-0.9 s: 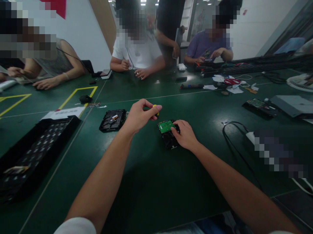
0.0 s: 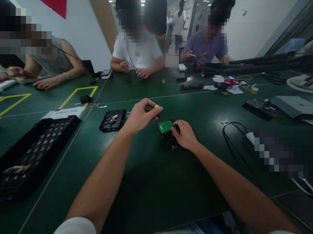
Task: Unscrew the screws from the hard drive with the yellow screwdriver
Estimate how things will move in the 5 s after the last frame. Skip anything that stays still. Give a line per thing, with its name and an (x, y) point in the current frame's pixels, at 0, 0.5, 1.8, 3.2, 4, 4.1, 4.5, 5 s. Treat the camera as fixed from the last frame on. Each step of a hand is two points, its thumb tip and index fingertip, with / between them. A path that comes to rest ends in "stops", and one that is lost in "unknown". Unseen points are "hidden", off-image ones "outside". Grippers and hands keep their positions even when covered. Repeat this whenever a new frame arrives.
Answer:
yellow and black screwdriver: (157, 110) (156, 111) (172, 116) (173, 132) stops
black hard drive with green board attached: (168, 135) (168, 135) (168, 135) (159, 139) (141, 146) (133, 149) (84, 159) (74, 162)
left hand: (163, 108)/(157, 108) (158, 103)/(161, 103) (172, 111)/(167, 111) (166, 151)/(151, 132) (143, 162)/(130, 140) (135, 165)/(122, 144) (89, 171)/(67, 158) (85, 167)/(54, 157)
right hand: (173, 127)/(173, 125) (173, 127)/(173, 125) (179, 125)/(179, 112) (168, 136)/(171, 140) (171, 133)/(172, 126) (170, 133)/(172, 126) (170, 132)/(172, 129) (169, 132)/(171, 131)

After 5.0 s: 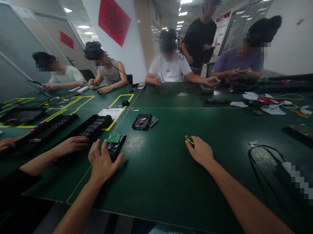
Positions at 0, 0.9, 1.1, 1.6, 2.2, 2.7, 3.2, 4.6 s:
yellow and black screwdriver: (190, 140) (189, 140) (188, 141) (192, 138) (200, 138) (205, 139) (211, 138) (212, 136)
black hard drive with bare underside: (142, 122) (145, 119) (149, 120) (169, 124) (186, 130) (184, 130) (168, 129) (167, 128)
loose green circuit board: (154, 122) (154, 122) (154, 122) (154, 122) (201, 134) (203, 139) (211, 139) (212, 135)
left hand: (120, 152)/(106, 139) (150, 121)/(137, 116) (153, 121)/(141, 116) (170, 127)/(163, 119) (190, 137)/(180, 125) (185, 137)/(176, 125) (159, 132)/(159, 124) (171, 138)/(170, 133)
right hand: (187, 140)/(189, 141) (186, 140)/(188, 141) (185, 139)/(188, 141) (191, 138)/(190, 133) (198, 135)/(201, 131) (202, 138)/(206, 135) (215, 138)/(213, 132) (209, 135)/(218, 128)

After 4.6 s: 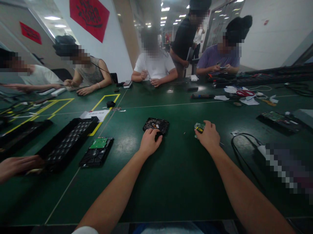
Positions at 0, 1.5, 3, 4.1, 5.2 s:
yellow and black screwdriver: (200, 130) (163, 153) (174, 143) stops
loose green circuit board: (198, 129) (159, 139) (162, 138) stops
left hand: (160, 136)/(160, 131) (157, 136)/(156, 134) (160, 144)/(158, 129) (159, 143)/(155, 130) (158, 142)/(155, 129)
right hand: (197, 129)/(204, 122) (162, 147)/(157, 145) (174, 143)/(172, 136) stops

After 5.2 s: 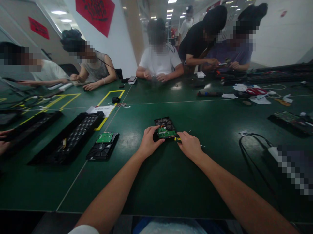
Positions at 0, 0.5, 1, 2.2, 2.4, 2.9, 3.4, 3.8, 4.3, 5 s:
yellow and black screwdriver: (179, 139) (178, 140) (178, 138) (179, 137) (178, 137) (180, 138) (174, 144) (173, 143) (194, 132) (216, 144)
left hand: (163, 139)/(160, 126) (163, 139)/(160, 126) (163, 139)/(163, 132) (163, 139)/(163, 132) (163, 139)/(164, 133) (162, 140)/(164, 134) (161, 139)/(158, 129) (161, 138)/(158, 129) (172, 144)/(171, 134) (165, 139)/(167, 133)
right hand: (179, 141)/(177, 134) (179, 141)/(177, 134) (179, 141)/(177, 134) (179, 140)/(177, 133) (180, 139)/(177, 133) (181, 140)/(177, 133) (170, 142)/(169, 132) (170, 142)/(169, 131) (188, 128)/(191, 129) (188, 130)/(189, 131)

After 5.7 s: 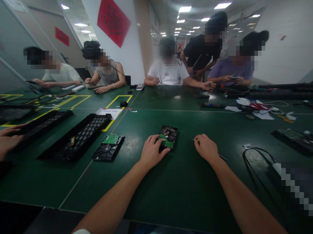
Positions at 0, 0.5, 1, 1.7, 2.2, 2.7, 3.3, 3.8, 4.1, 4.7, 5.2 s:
yellow and black screwdriver: (221, 157) (223, 158) (225, 159) (223, 158) (220, 154) (220, 153) (222, 156) (229, 157) (229, 159) hidden hidden
black hard drive with bare underside: (168, 138) (168, 138) (168, 138) (170, 137) (172, 140) (178, 147) (178, 147) (178, 144) stops
loose green circuit board: (166, 142) (167, 143) (167, 142) (164, 140) (164, 141) (170, 147) (170, 147) (170, 143) (170, 143) (170, 139) (171, 139)
left hand: (168, 149)/(164, 139) (170, 149)/(162, 137) (175, 149)/(164, 138) (167, 147)/(163, 133) (167, 151)/(166, 136) (172, 160)/(172, 141) (170, 160)/(172, 142) (168, 154)/(169, 139) (169, 154)/(170, 141) (168, 148)/(167, 140) (168, 145)/(169, 140)
right hand: (195, 140)/(195, 140) (197, 140)/(197, 141) (198, 140)/(197, 141) (197, 138)/(197, 139) (195, 137)/(195, 137) (196, 137)/(196, 137) (199, 136)/(199, 137) (205, 137)/(205, 137) (205, 138)/(203, 136) stops

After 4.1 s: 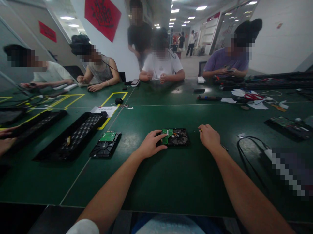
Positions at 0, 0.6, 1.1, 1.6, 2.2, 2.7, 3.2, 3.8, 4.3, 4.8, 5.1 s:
yellow and black screwdriver: (224, 148) hidden hidden hidden hidden (194, 133) (194, 133) (187, 138) (184, 138) (186, 137) (188, 135)
black hard drive with bare underside: (175, 137) (174, 136) (174, 136) (174, 137) (174, 137) (175, 137) (177, 140) (181, 153) stops
loose green circuit board: (167, 136) (166, 133) (167, 132) (168, 132) (167, 133) (168, 132) (170, 135) (175, 143) stops
left hand: (166, 147)/(167, 134) (164, 141)/(164, 134) (164, 139)/(165, 133) (165, 140)/(166, 133) (166, 143)/(165, 132) (167, 145)/(168, 132) (167, 147)/(169, 137) (168, 153)/(174, 144) stops
right hand: (201, 130)/(199, 128) (198, 130)/(199, 130) (199, 130)/(199, 130) (200, 131)/(199, 128) (200, 129)/(199, 128) (191, 131)/(189, 129) (192, 131)/(189, 130) (182, 137)/(180, 138) (179, 137)/(177, 138) (180, 136)/(178, 136) (184, 134)/(181, 132)

